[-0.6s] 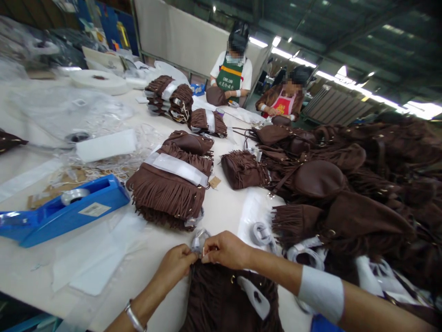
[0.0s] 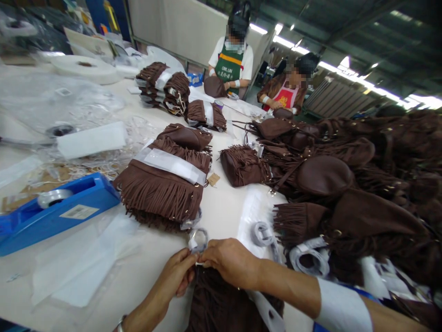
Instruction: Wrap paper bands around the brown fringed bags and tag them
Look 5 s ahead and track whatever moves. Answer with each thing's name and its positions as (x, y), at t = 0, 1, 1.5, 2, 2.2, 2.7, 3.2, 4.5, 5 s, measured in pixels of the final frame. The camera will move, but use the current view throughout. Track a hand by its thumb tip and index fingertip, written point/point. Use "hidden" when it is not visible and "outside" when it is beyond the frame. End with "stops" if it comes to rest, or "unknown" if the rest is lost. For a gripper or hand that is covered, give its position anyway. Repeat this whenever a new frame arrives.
brown fringed bag: (231, 304) (233, 297) (230, 298) (230, 298) (230, 297) (229, 297) (229, 294) (237, 302) (238, 308)
left hand: (200, 250)/(198, 260) (206, 242)/(198, 257) (200, 243)/(201, 252) (199, 241)/(199, 254) (196, 243)/(197, 258) (201, 253)/(196, 260) (194, 255)/(192, 267) (190, 275)/(201, 273) (191, 280)/(193, 282)
right hand: (206, 263)/(199, 266) (215, 253)/(214, 255) (213, 253)/(210, 253) (212, 253)/(210, 255) (209, 252)/(209, 256) (208, 252)/(210, 259) (211, 246)/(204, 246) (205, 253)/(197, 255) (207, 248)/(199, 250)

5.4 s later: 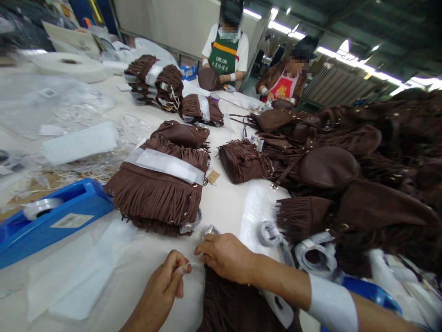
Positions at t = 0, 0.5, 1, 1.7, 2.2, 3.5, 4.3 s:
brown paper tag with string: hidden hidden hidden hidden hidden (222, 258) (208, 254)
left hand: (186, 263)/(185, 273) (183, 256)/(184, 265) (179, 250)/(177, 247) (198, 256)/(198, 264) (193, 263)/(196, 266) (209, 259)/(205, 244) (205, 254)/(203, 239)
right hand: (206, 257)/(196, 254) (202, 256)/(193, 257) (200, 252)/(195, 255) (204, 253)/(204, 253) (240, 257)/(226, 250) (230, 267)/(229, 260) (223, 251)/(206, 235)

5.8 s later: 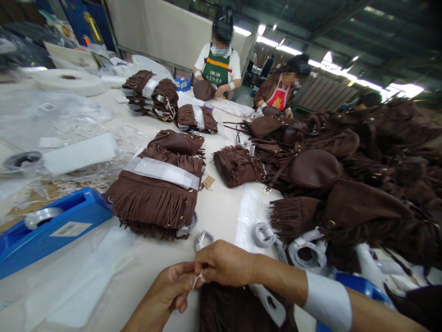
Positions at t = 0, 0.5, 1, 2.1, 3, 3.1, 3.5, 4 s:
brown fringed bag: (243, 309) (249, 315) (246, 328) (237, 285) (237, 285) (237, 285) (241, 273) (241, 282)
coiled strap in white wrap: (204, 241) (204, 241) (204, 241) (204, 241) (217, 225) (220, 223) (224, 221) hidden
right hand: (202, 281)/(198, 278) (230, 273)/(222, 258) (282, 301)/(270, 281) outside/(256, 300) (220, 220)/(213, 215) (223, 220)/(217, 215) (231, 222)/(217, 215) (218, 225)/(218, 226)

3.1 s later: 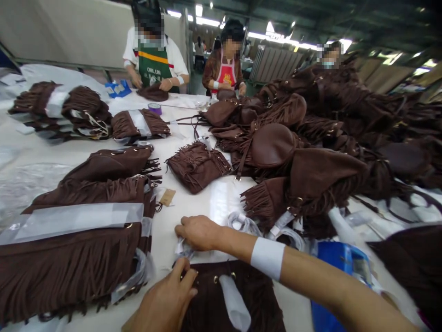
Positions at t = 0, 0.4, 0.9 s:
brown fringed bag: (229, 300) (226, 290) (229, 298)
left hand: (187, 286)/(195, 276) (182, 258)/(173, 248) (180, 261)/(183, 260)
right hand: (187, 241)/(180, 237) (193, 243)/(174, 241) (180, 252)/(183, 250)

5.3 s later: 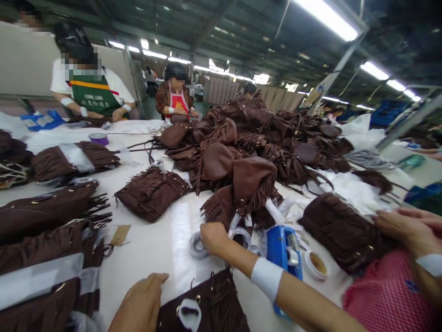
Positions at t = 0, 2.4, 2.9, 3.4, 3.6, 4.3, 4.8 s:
brown fringed bag: (204, 309) hidden hidden (217, 315) (208, 331) outside outside

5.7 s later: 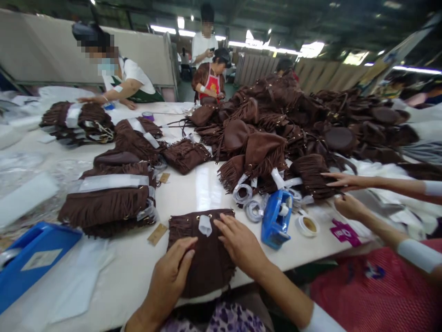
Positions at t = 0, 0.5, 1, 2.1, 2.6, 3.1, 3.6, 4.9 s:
brown fringed bag: (202, 254) (199, 246) (200, 235) (198, 219) (204, 232) (202, 235) (205, 227) (205, 223)
white paper band: (200, 299) (200, 299) (210, 280) (214, 273) (211, 279) stops
left hand: (192, 258)/(198, 245) (173, 297)/(169, 286) (209, 318)/(212, 293) (206, 265)/(211, 242) (194, 274)/(199, 264) (181, 241)/(176, 237) (186, 237)/(182, 239) (199, 234)/(199, 233)
right hand: (228, 239)/(221, 224) (223, 270)/(208, 255) (221, 257)/(211, 245) (222, 230)/(210, 222) (227, 256)/(212, 242) (216, 231)/(215, 215) (215, 223)/(216, 208) (216, 222)/(214, 218)

